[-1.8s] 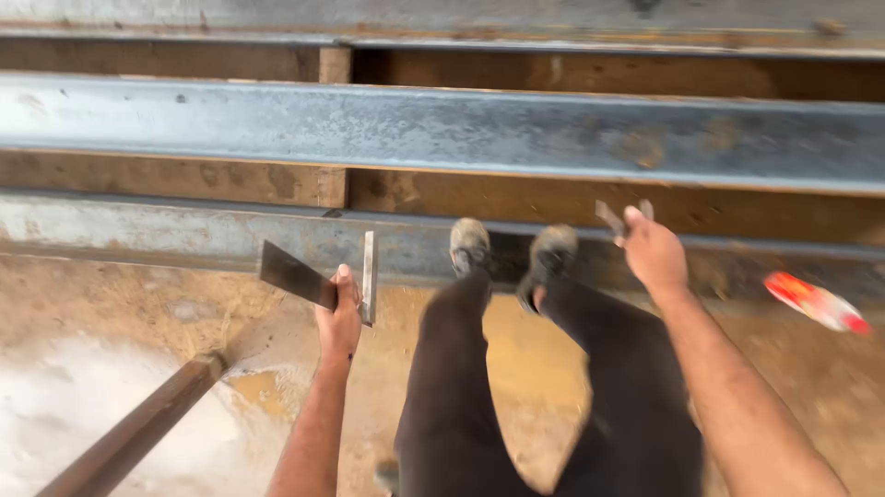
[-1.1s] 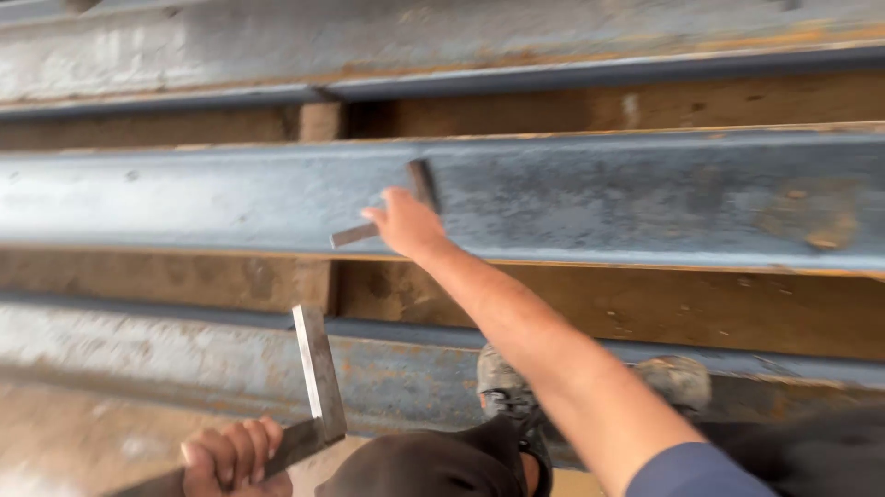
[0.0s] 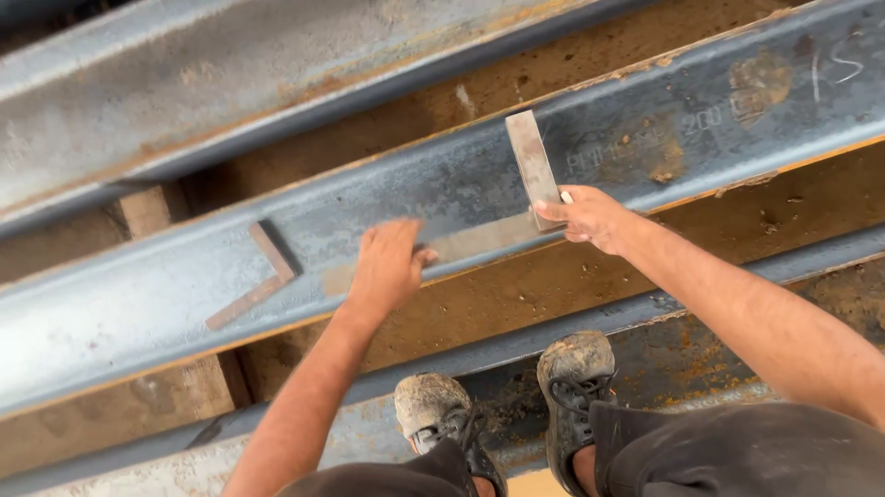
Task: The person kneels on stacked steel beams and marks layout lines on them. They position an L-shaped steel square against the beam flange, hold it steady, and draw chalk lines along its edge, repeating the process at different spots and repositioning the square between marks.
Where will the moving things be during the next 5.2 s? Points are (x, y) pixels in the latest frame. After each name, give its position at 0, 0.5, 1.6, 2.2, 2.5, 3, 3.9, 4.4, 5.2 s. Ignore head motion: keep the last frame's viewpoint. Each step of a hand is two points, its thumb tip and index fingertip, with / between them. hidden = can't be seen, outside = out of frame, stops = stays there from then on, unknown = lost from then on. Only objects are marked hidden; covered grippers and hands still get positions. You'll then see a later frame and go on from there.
large steel try square: (463, 244) (456, 242) (447, 233) (449, 232) (447, 228) (477, 216) (476, 216) (480, 213) (482, 207)
white chalk stick: (566, 197) (548, 203) hidden hidden hidden (606, 98) (552, 73) (567, 157) (552, 71)
left hand: (427, 242)/(417, 208) (429, 249)/(423, 239) (413, 245)/(402, 235) (413, 237)/(408, 230) (412, 236)/(406, 230) (425, 218)/(428, 212) (424, 224)/(428, 214) (427, 221)/(432, 211) (428, 218)/(433, 209)
right hand: (537, 201)/(537, 206) (523, 218)/(548, 210) (499, 214)/(500, 201) (497, 213)/(504, 192) (507, 229)/(510, 190) (596, 105)/(584, 101) (563, 77)/(565, 82) (574, 163)/(577, 174) (557, 83)/(557, 72)

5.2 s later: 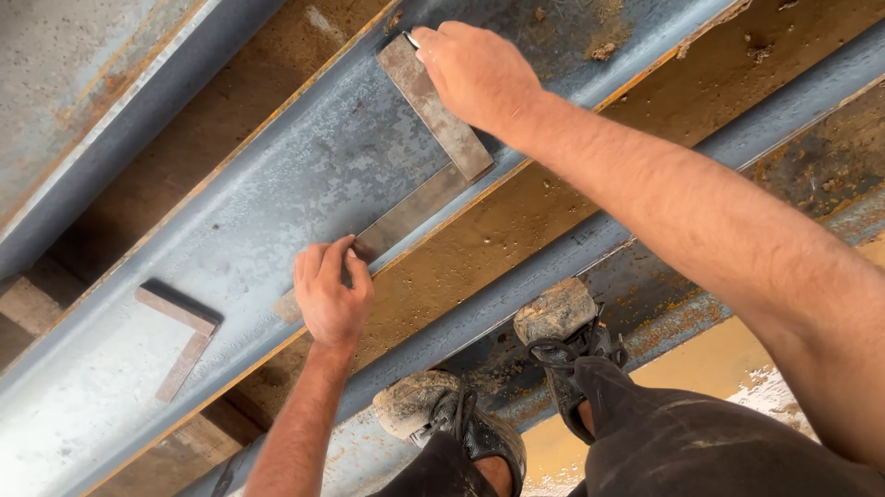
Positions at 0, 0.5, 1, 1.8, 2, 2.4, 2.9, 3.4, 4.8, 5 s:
large steel try square: (404, 217) (405, 216) (321, 345) (471, 137) (456, 131) (451, 140) (408, 126) (413, 104) (364, 152) (360, 143)
small steel try square: (199, 340) (199, 340) (199, 340) (199, 340) (199, 340) (199, 340) (199, 340) (159, 389) (376, 135) (373, 117)
white chalk stick: (412, 40) (503, 153) (614, 229) (540, 310) (536, 303) (534, 297) (525, 206) hidden hidden hidden
left hand: (349, 253)/(350, 240) (354, 242)/(350, 234) (263, 386)/(226, 372) (452, 347)/(435, 260) (423, 297)/(425, 251) (413, 299)/(413, 251) (459, 270)/(447, 255) (425, 301)/(404, 286) (368, 331)/(363, 281) (373, 334)/(366, 278)
right hand: (422, 54)/(420, 37) (522, 144)/(518, 156) (564, 269)/(558, 207) (499, 249)/(509, 267) (496, 244)/(507, 265) (484, 240)/(500, 255) (516, 265)/(517, 237) (235, 370)/(227, 362) (403, 123)/(393, 109) (398, 115)/(402, 110)

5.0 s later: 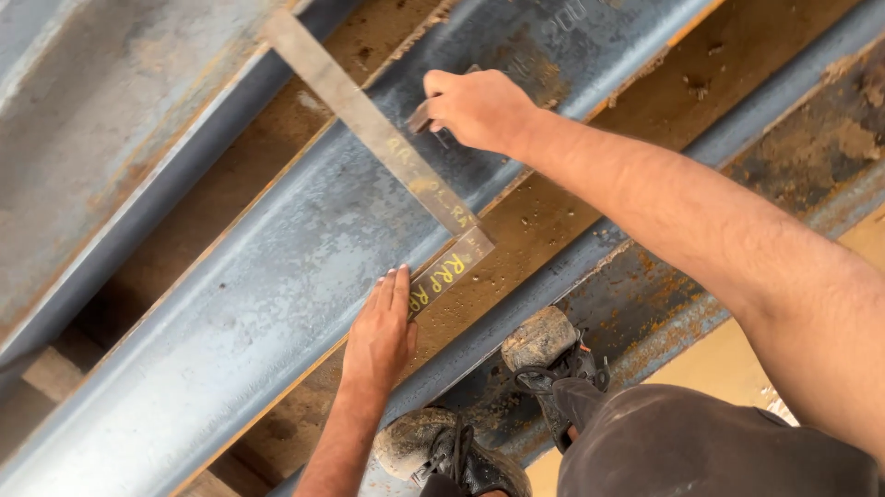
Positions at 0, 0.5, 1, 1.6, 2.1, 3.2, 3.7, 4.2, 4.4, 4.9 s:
large steel try square: (396, 152) (397, 156) (399, 155) (397, 156) (395, 160) (399, 161) (398, 160) (426, 141) (426, 144) (413, 141)
small steel try square: (422, 116) (435, 119) (433, 117) (429, 116) (425, 121) (423, 123) (416, 120) (455, 105) stops
left hand: (405, 322)/(400, 267) (409, 322)/(399, 262) (409, 321)/(403, 258) (407, 321)/(401, 257) (402, 322)/(397, 259) (404, 319)/(403, 261) (399, 314)/(398, 261) (399, 303)/(405, 250) (395, 301)/(403, 250) (411, 275)/(415, 241)
right hand: (431, 125)/(434, 122) (435, 125)/(431, 123) (434, 128)/(429, 120) (431, 128)/(425, 118) (427, 133)/(424, 123) (431, 132)/(428, 126) (429, 128)/(430, 122) (493, 270)/(482, 234) (469, 268)/(445, 226) (463, 264)/(439, 225)

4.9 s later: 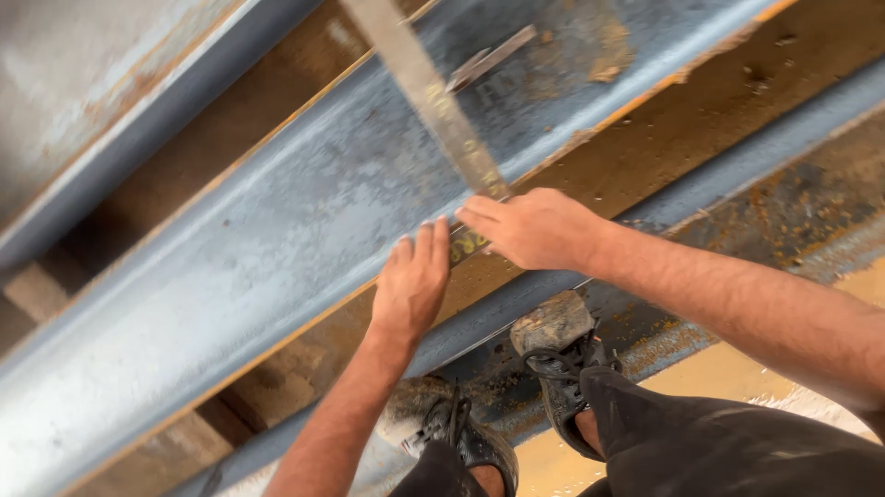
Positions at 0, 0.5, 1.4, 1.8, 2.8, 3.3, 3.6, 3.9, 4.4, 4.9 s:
large steel try square: (438, 108) (419, 128) (423, 125) (420, 116) (484, 100) (489, 103) (489, 101) (484, 101) (487, 106) (476, 100)
small steel try square: (484, 64) (431, 90) (420, 84) (435, 54) (379, 215) stops
white chalk stick: hidden hidden hidden hidden (564, 134) (563, 162) (554, 169) (576, 220) (548, 168) (462, 3)
left hand: (431, 255)/(436, 219) (446, 277)/(430, 227) (449, 276)/(432, 224) (440, 267)/(430, 226) (457, 242)/(462, 211) (465, 248)/(465, 213) (466, 249)/(465, 212) (467, 251)/(462, 208) (459, 244)/(462, 207) (459, 242)/(462, 214)
right hand: (488, 248)/(464, 205) (463, 96)/(456, 79) (463, 81)/(465, 82) (472, 69)/(463, 71) (556, 129)/(544, 114) (582, 172)/(567, 160) (567, 187)/(556, 163) (589, 217)/(584, 217) (561, 188)/(554, 168) (471, 14)/(489, 26)

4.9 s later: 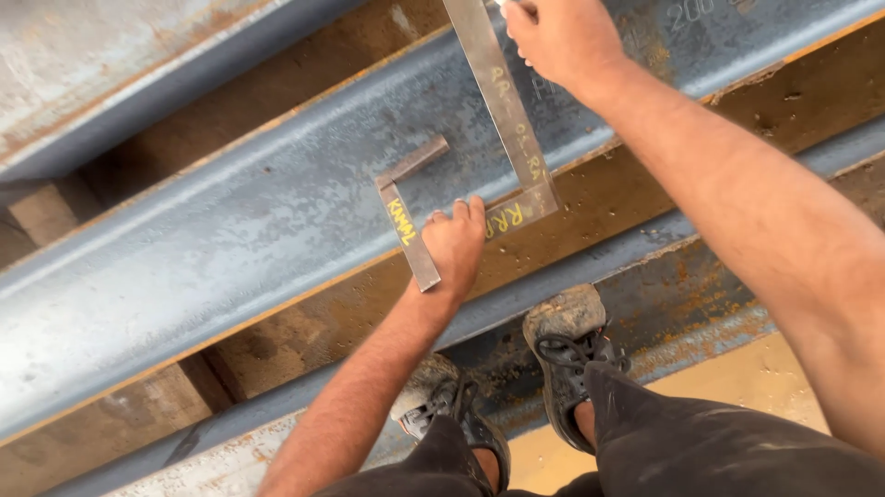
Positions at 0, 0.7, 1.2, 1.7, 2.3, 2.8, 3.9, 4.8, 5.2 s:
large steel try square: (499, 97) (484, 89) (475, 81) (493, 34) (314, 86) (238, 125) (278, 220) stops
small steel try square: (391, 197) (391, 197) (391, 197) (324, 198) (333, 216) (39, 479) (593, 269) (554, 248) (561, 241)
white chalk stick: (499, 4) (465, 0) (538, 109) (562, 76) (383, 45) (312, 139) (613, 265) (602, 368) (572, 382)
left hand: (461, 232)/(467, 205) (452, 234)/(460, 193) (448, 227)/(452, 190) (422, 207)/(421, 166) (331, 261)/(307, 256) outside (591, 297)/(568, 267) (562, 259)/(568, 250) (565, 257)/(567, 248)
right hand: (507, 16)/(520, 30) (473, 12)/(478, 20) (541, 117)/(542, 111) (527, 109)/(541, 114) (345, 72)/(362, 55) (278, 169)/(291, 161) (618, 260)/(587, 253) (610, 364)/(600, 345) (575, 388)/(566, 373)

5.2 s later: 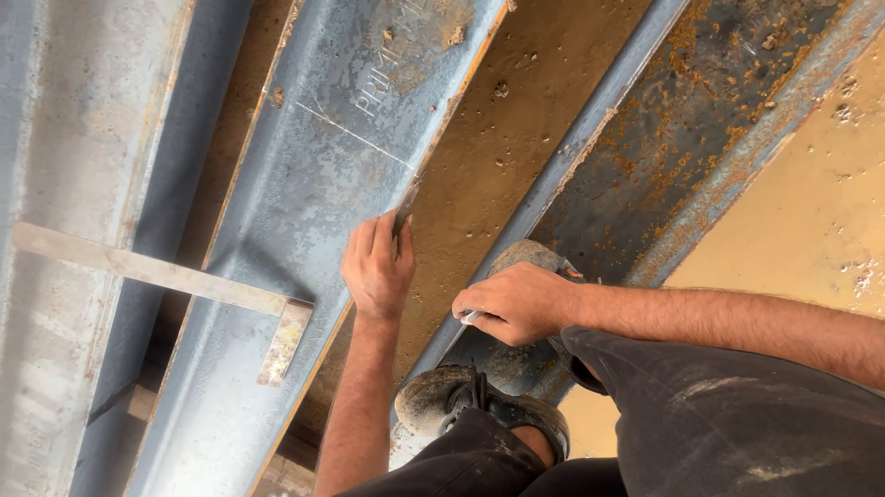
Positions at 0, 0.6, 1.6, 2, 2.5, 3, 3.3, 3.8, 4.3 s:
small steel try square: (407, 206) (402, 207) (401, 214) (400, 215) (396, 219) (400, 223) stops
white chalk stick: (470, 318) (468, 317) (467, 322) (465, 323) (446, 223) (449, 199) (446, 206) (432, 194) (447, 200)
left hand: (406, 218)/(394, 213) (404, 220)/(392, 219) (401, 228)/(389, 221) (401, 228)/(389, 223) (394, 234)/(382, 227) (391, 243)/(377, 239) (391, 245)/(376, 234) (384, 246)/(372, 238) (391, 242)/(378, 236)
right hand: (474, 322)/(461, 312) (476, 325)/(460, 314) (477, 328)/(462, 318) (474, 329)/(461, 319) (454, 239)/(457, 236) (445, 198)/(449, 204) (442, 201)/(444, 205) (436, 202)/(426, 204) (445, 198)/(446, 202)

